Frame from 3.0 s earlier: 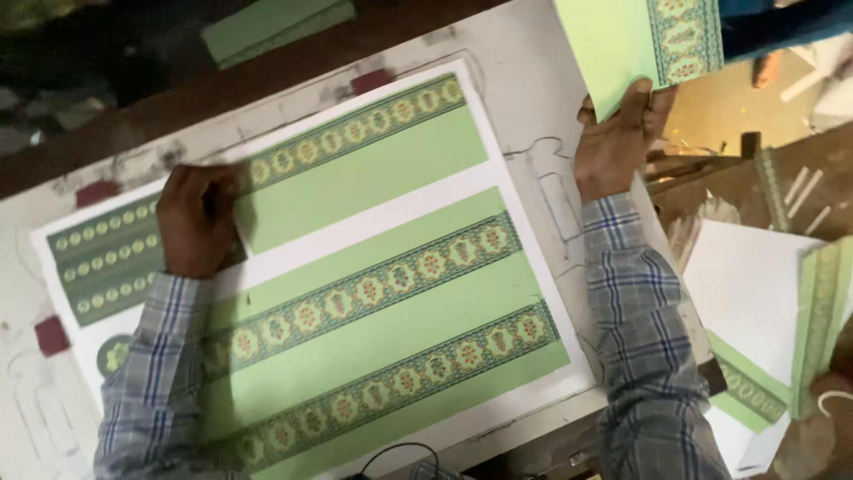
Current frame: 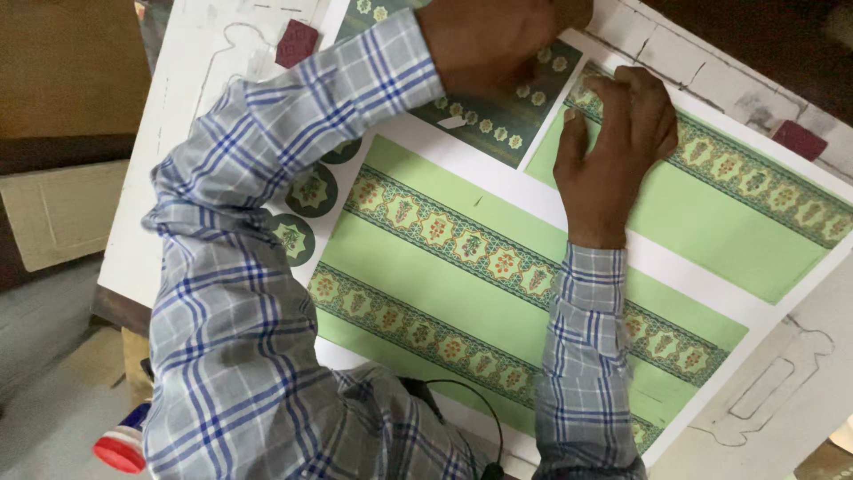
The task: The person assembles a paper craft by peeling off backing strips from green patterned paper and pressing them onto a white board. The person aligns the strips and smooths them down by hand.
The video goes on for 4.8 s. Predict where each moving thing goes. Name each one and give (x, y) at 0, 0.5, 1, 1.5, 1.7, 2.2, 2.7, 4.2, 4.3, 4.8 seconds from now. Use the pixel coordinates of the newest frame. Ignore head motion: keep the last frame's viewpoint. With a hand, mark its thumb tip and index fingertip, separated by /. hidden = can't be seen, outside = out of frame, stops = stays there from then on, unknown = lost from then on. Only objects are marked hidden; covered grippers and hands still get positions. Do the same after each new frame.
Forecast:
bunch of narrow dark green floral strips: (546, 56) (480, 31) (417, 6) (545, 49) (548, 50) (554, 52) hidden (735, 109) (732, 104) (724, 104)
left hand: (524, 82)/(568, 29) (529, 69)/(567, 24) (511, 103)/(549, 39) (515, 90)/(553, 27) (521, 85)/(533, 53) (497, 77)/(511, 59) (474, 48)/(497, 15) (522, 78)/(557, 56) (514, 86)/(545, 74) (514, 75)/(523, 56)
right hand: (574, 118)/(592, 91) (576, 113)/(594, 86) (567, 110)/(580, 86) (564, 111)/(581, 88) (563, 110)/(581, 89) (574, 106)/(572, 80) (586, 136)/(620, 71) (710, 96)/(704, 66) (702, 92)/(696, 59) (695, 90)/(690, 56)

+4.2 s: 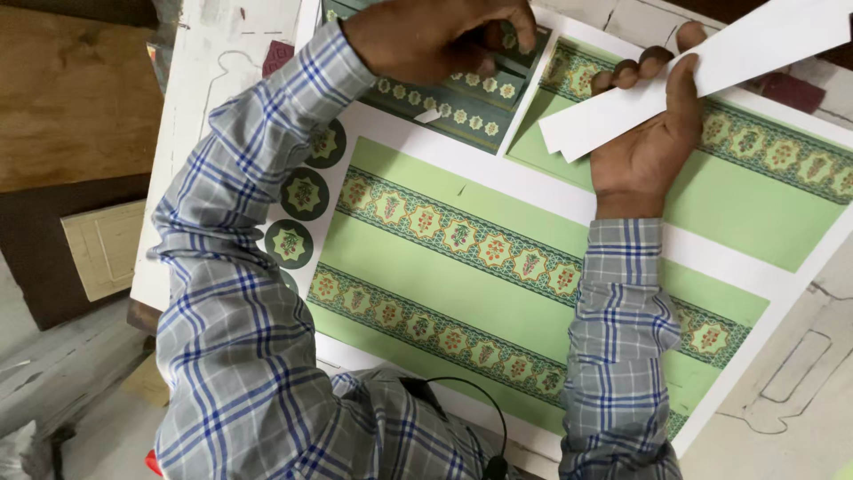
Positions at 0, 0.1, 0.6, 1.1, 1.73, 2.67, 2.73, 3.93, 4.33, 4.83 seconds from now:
bunch of narrow dark green floral strips: (706, 69) (703, 64) (695, 66) (683, 62) (631, 76) (677, 56) (678, 62) (618, 81) (617, 83) (613, 87)
narrow dark green floral strip: (413, 97) (413, 97) (413, 97) (413, 97) (413, 97) (413, 97) (413, 97) (380, 90) (378, 81) (383, 76)
left hand: (496, 70)/(526, 43) (488, 78)/(515, 62) (488, 68)/(494, 49) (495, 119)/(521, 51) (502, 100)/(506, 93) unknown
right hand: (695, 63)/(687, 34) (686, 60)/(678, 29) (676, 58)/(671, 25) (665, 62)/(655, 35) (624, 72)/(598, 49) (673, 71)/(634, 70) (667, 69)/(639, 70) (598, 82)/(578, 64) (609, 81)/(585, 69) (610, 83)/(582, 78)

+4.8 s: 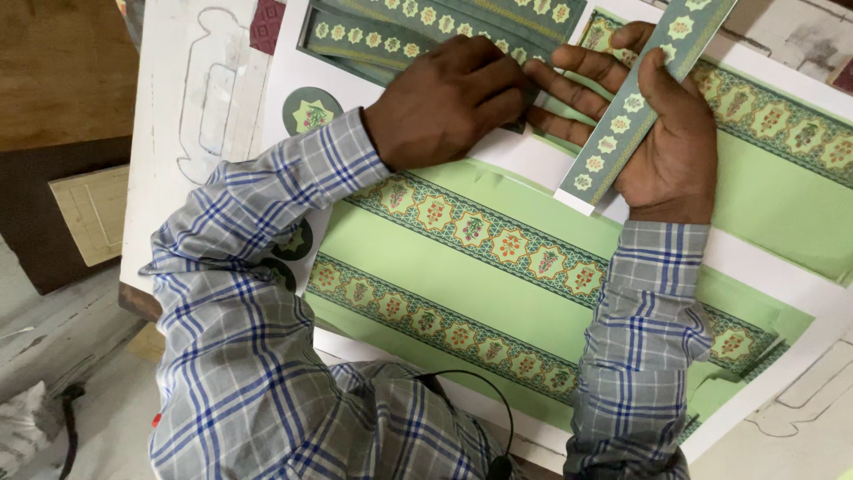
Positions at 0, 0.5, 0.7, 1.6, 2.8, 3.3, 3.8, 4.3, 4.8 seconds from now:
bunch of narrow dark green floral strips: (660, 60) (662, 67) (666, 60) (664, 63) (657, 59) (636, 56) (690, 100) (702, 152) (680, 122)
narrow dark green floral strip: (400, 48) (391, 53) (382, 50) (391, 57) (558, 75) (506, 98) (632, 98) hidden hidden
white die-cut printed sheet: (526, 180) (527, 182) (528, 179) (529, 180) (520, 180) (520, 180) (520, 180) (517, 168) (515, 156)
left hand: (498, 123)/(505, 105) (481, 98)/(485, 74) (473, 94)/(495, 56) (484, 116)/(486, 108) (579, 32)/(549, 21) unknown
right hand: (658, 56)/(622, 47) (668, 56)/(629, 35) (673, 47)/(636, 27) (662, 54)/(627, 42) (611, 60)/(593, 48) (589, 76)/(577, 65) (771, 69)/(744, 79) (790, 51)/(769, 58) (718, 24)/(688, 36)

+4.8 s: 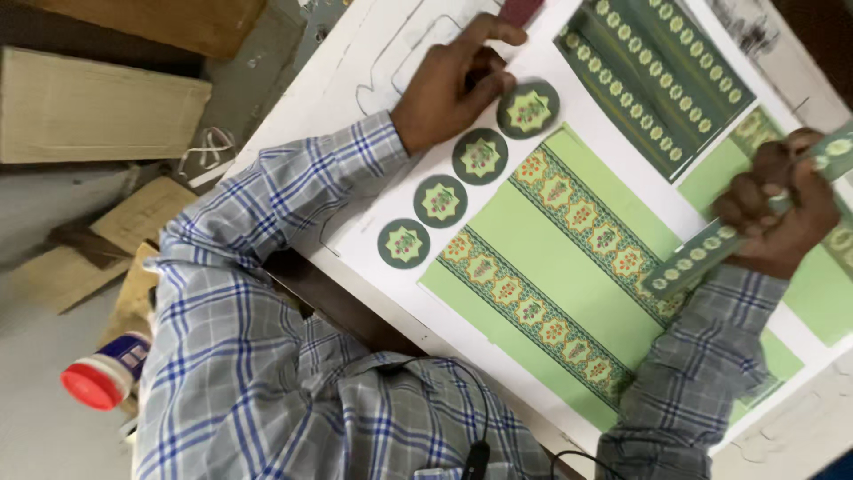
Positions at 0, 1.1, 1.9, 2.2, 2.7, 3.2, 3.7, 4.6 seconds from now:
bunch of narrow dark green floral strips: (760, 213) (634, 79) (534, 159) (539, 150) (548, 153) (527, 191) (569, 165) (505, 227)
bunch of round green floral cutouts: (528, 109) (565, 124) (526, 153) (513, 164) (517, 168) (522, 164) (527, 160) hidden
left hand: (512, 76)/(516, 35) (483, 135)/(482, 62) (476, 152)/(496, 65) (482, 171)/(508, 78) (478, 170)/(489, 58) (493, 174)/(495, 54) (476, 166)/(470, 47) (442, 204)/(454, 104)
right hand: (812, 156)/(788, 156) (562, 131)/(581, 118) (505, 179)/(522, 147) (505, 183)/(523, 150) (510, 185)/(525, 164) (511, 196)/(505, 159) (538, 172)/(553, 161) (497, 236)/(477, 206)

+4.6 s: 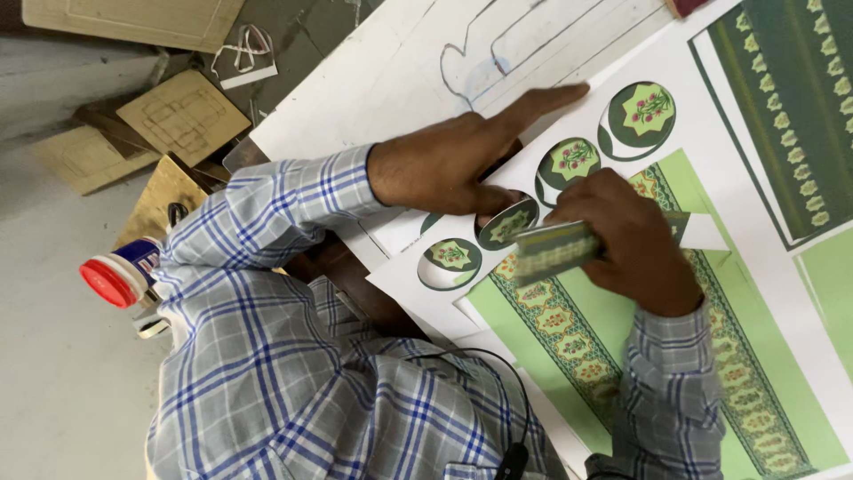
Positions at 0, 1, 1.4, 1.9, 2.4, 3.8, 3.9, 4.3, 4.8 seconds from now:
bunch of narrow dark green floral strips: (580, 243) (643, 221) (616, 209) (582, 191) (634, 173) outside outside outside outside
bunch of round green floral cutouts: hidden (566, 217) (559, 211) (540, 203) (565, 189) outside outside outside outside
round green floral cutout: (450, 259) (439, 258) (437, 274) (412, 281) (427, 254) (624, 278) hidden hidden hidden
white die-cut printed sheet: (740, 247) (728, 252) (716, 261) (717, 262) (722, 278) (690, 340) (690, 340) (682, 335) (710, 326)
left hand: (515, 200)/(567, 84) (470, 249)/(504, 122) (447, 273)/(487, 163) (417, 281)/(450, 282) (415, 243)/(414, 240) (615, 230)/(677, 215) (597, 188)/(660, 164) (515, 170)/(562, 138) (520, 190)/(564, 176)
right hand: (566, 247)/(556, 213) (563, 222)/(576, 201) (551, 214)/(572, 190) (542, 210)/(569, 184) (563, 200)/(580, 164) outside outside (605, 461)/outside (640, 460)/(632, 472)

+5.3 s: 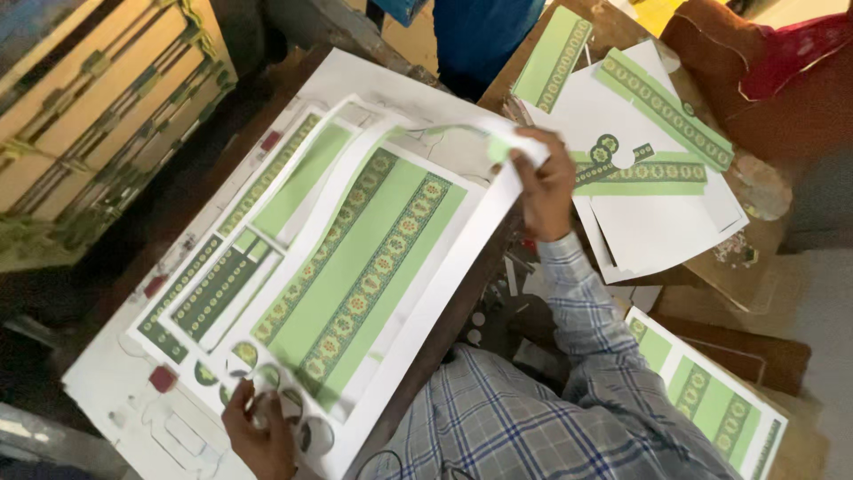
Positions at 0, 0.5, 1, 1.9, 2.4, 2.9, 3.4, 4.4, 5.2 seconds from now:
white die-cut printed sheet: (327, 233) (464, 227) (585, 222) hidden hidden hidden hidden hidden hidden
left hand: (270, 396)/(244, 386) (273, 394)/(250, 381) (280, 392)/(270, 381) (287, 391)/(283, 386) (283, 389)/(287, 398) (262, 395)/(235, 389) (230, 424)/(195, 421) (240, 394)/(211, 380) (380, 219)/(382, 202)

